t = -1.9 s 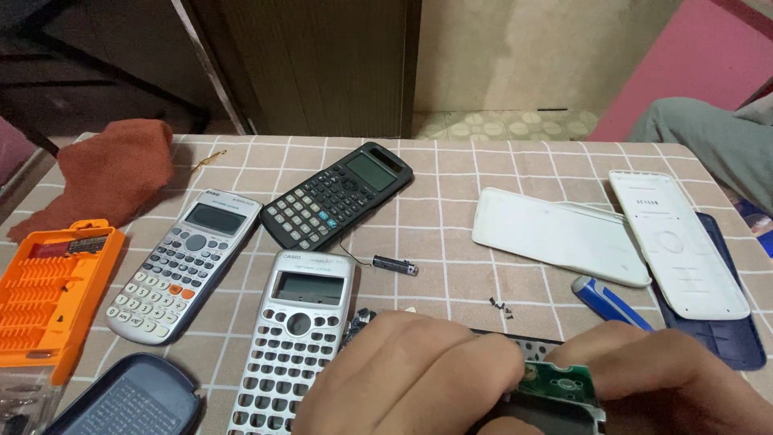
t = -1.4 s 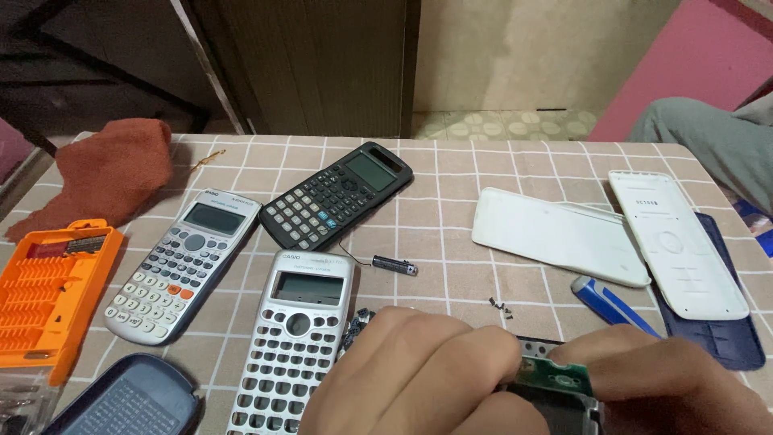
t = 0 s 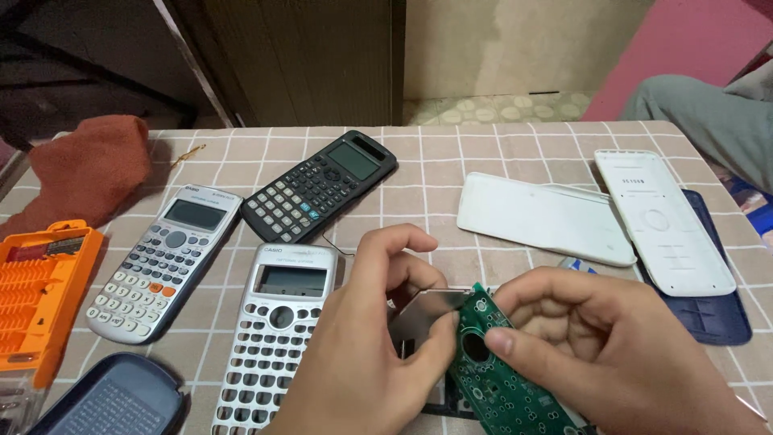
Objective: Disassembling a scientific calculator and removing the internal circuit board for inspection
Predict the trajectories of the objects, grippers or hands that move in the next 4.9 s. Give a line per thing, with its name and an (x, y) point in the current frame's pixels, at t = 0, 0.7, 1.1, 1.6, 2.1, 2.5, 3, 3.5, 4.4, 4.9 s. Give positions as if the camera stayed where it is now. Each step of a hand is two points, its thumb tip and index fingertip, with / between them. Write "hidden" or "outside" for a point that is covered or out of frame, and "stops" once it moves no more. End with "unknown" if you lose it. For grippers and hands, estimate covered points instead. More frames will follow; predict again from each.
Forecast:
green circuit board: (505, 377) (518, 389) (525, 387) (524, 387) (518, 388) (515, 389) (525, 375) (525, 364) (536, 367) (533, 369)
silver-backed LCD panel with ribbon cable: (425, 317) (431, 325) (423, 319) (419, 312) (416, 312) (415, 311) (428, 325) (411, 307) (431, 333) (428, 334)
left hand: (448, 318)/(435, 248) (448, 335)/(441, 292) (449, 332)/(430, 278) (450, 335)/(427, 278) (447, 334)/(427, 282) (446, 331)/(426, 282) (453, 351)/(440, 291) (438, 316)/(415, 265) (467, 343)/(457, 297) (462, 339)/(445, 301)
right hand: (491, 342)/(485, 316) (494, 334)/(495, 329) (496, 335)/(490, 331) (498, 346)/(488, 334) (494, 347)/(487, 333) (487, 348)/(487, 338) (494, 335)/(501, 333) (509, 324)/(488, 315) (505, 323)/(490, 316) (503, 328)/(489, 318)

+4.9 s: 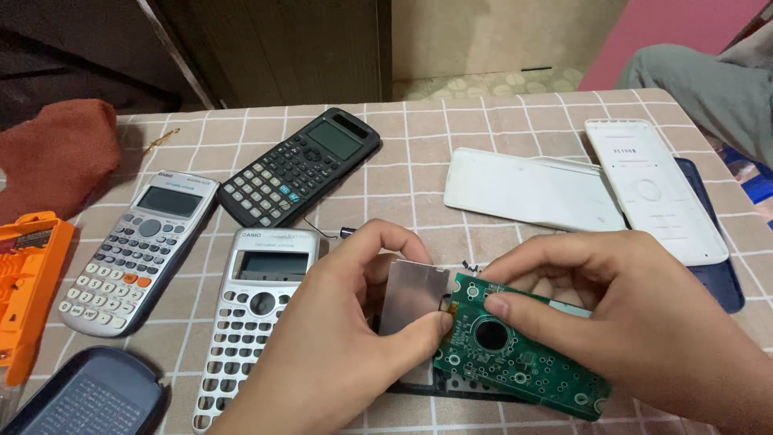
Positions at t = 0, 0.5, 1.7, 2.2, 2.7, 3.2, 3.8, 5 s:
green circuit board: (522, 346) (528, 356) (530, 349) (513, 354) (564, 393) (612, 388) (614, 385) (609, 392)
silver-backed LCD panel with ribbon cable: (412, 314) (413, 315) (395, 301) (393, 296) (416, 303) (450, 269) (461, 276) (461, 279)
left hand: (447, 318)/(428, 280) (448, 332)/(433, 283) (435, 303)/(411, 260) (422, 285)/(415, 254) (429, 283)/(430, 259) (424, 293)/(431, 339) (441, 330)/(440, 364) (431, 317)/(436, 367)
right hand: (491, 305)/(477, 296) (491, 315)/(477, 305) (496, 310)/(487, 299) (486, 316)/(472, 309) (483, 295)/(518, 351) (493, 305)/(479, 312) (488, 306)/(498, 333) (493, 309)/(503, 328)

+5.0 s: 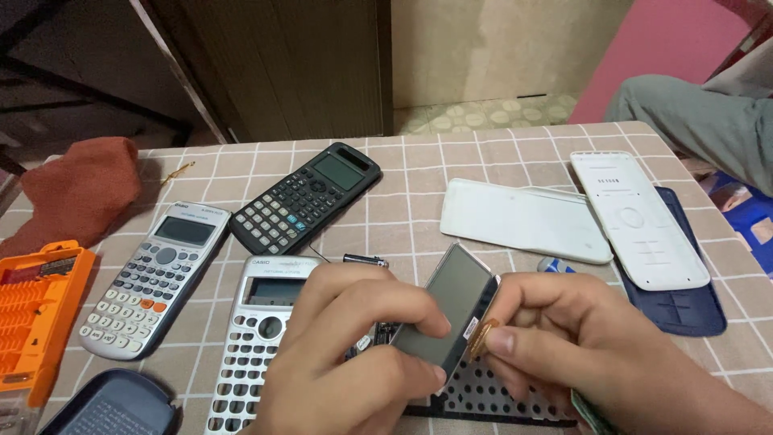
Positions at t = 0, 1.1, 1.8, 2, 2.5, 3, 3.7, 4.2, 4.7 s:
green circuit board: (592, 413) (591, 409) (533, 325) (511, 355) (499, 381) (503, 381) stops
silver-backed LCD panel with ribbon cable: (448, 309) (442, 306) (382, 278) (396, 284) (424, 312) (428, 318) stops
left hand: (421, 343)/(427, 388) (392, 313)/(419, 364) (381, 275)/(356, 226) (394, 280)/(385, 233) (428, 311)/(440, 265) (433, 320)/(442, 272) (434, 321)/(442, 277) (446, 349)/(442, 275) (452, 355)/(444, 276)
right hand: (484, 334)/(495, 352) (491, 314)/(495, 351) (512, 257)/(511, 273) (484, 320)/(473, 306) (464, 343)/(452, 358) (459, 343)/(449, 357) (460, 343)/(450, 354) (461, 343)/(452, 356) (464, 345)/(459, 361)

